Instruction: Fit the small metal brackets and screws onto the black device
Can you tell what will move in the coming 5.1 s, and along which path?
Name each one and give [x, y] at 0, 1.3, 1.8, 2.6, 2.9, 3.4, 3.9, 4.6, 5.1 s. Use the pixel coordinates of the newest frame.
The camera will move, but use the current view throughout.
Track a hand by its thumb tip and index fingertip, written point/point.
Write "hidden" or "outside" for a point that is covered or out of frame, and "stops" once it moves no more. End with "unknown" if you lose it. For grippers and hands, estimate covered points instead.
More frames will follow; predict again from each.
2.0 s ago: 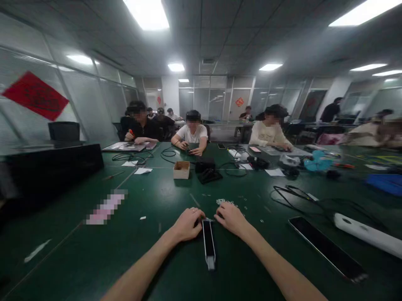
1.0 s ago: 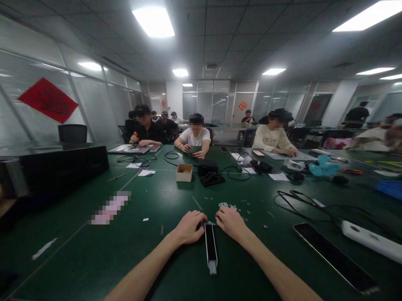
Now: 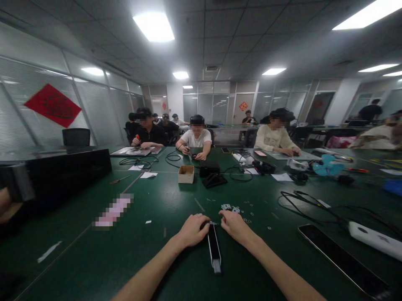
black device with silver frame: [214, 246] [213, 241] [213, 241] [214, 242] [213, 242] [213, 242] [212, 242] [211, 244] [205, 249]
right hand: [223, 220]/[218, 217] [218, 221]/[213, 220] [218, 220]/[213, 220] [218, 220]/[214, 220] [218, 220]/[213, 220] [218, 223]/[213, 219] [218, 222]/[212, 219] [218, 223]/[214, 223] [216, 226]/[214, 228]

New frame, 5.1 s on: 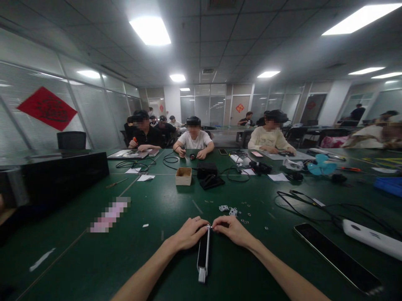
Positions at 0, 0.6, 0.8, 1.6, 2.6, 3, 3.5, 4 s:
black device with silver frame: [203, 252] [206, 263] [206, 264] [211, 256] [218, 255] [218, 250] stops
left hand: [208, 227]/[211, 226] [210, 234]/[215, 235] [211, 235]/[218, 236] [210, 230]/[211, 233] [212, 231]/[212, 229] [211, 227]/[212, 229] [207, 233]/[211, 226] [207, 230]/[207, 229]
right hand: [214, 228]/[212, 230] [216, 235]/[213, 237] [217, 237]/[214, 238] [215, 227]/[214, 226] [213, 221]/[216, 222] [211, 222]/[210, 225] [216, 225]/[214, 227] [217, 227]/[215, 229]

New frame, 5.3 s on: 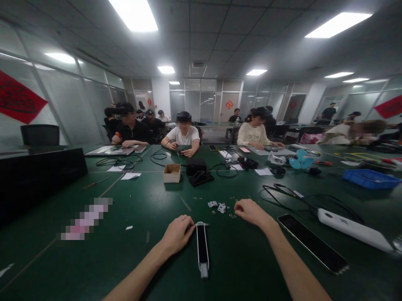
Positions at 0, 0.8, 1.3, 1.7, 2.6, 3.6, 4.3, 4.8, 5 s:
left hand: [194, 226]/[193, 229] [195, 228]/[197, 225] [196, 229]/[197, 224] [197, 229]/[197, 224] [200, 230]/[202, 226] [191, 229]/[192, 227] [194, 229]/[194, 228] stops
right hand: [236, 212]/[235, 213] [237, 218]/[234, 220] [232, 215]/[232, 217] [231, 214]/[229, 215] [203, 225]/[201, 228] [208, 224]/[207, 226] [208, 226]/[208, 228] stops

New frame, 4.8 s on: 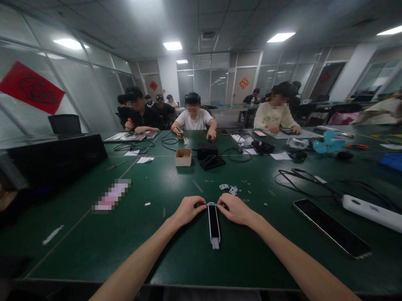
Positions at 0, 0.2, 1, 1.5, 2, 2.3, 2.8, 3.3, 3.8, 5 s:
right hand: [218, 206]/[219, 208] [218, 207]/[219, 209] [243, 188]/[242, 189] [246, 200]/[245, 201] [238, 200]/[238, 201] [222, 205]/[222, 206] [220, 207]/[221, 207] [219, 207]/[220, 206] [217, 207]/[216, 205] [236, 194]/[235, 193]

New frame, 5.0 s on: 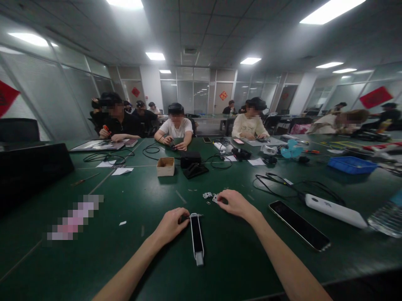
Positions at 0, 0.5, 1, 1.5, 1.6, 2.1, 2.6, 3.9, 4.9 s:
right hand: [219, 203]/[218, 202] [233, 207]/[231, 208] [229, 207]/[229, 207] [227, 205]/[229, 206] [228, 204]/[229, 206] [216, 206]/[218, 210] [205, 214]/[206, 217] [204, 217]/[201, 218] [201, 220]/[198, 218]

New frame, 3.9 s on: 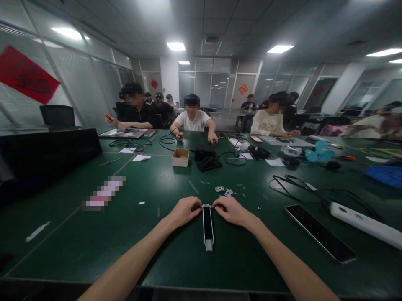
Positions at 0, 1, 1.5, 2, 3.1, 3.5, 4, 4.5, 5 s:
right hand: [216, 208]/[213, 208] [213, 210]/[210, 207] outside/[288, 298] [270, 217]/[255, 200] [220, 201]/[216, 201] [216, 208]/[212, 207] stops

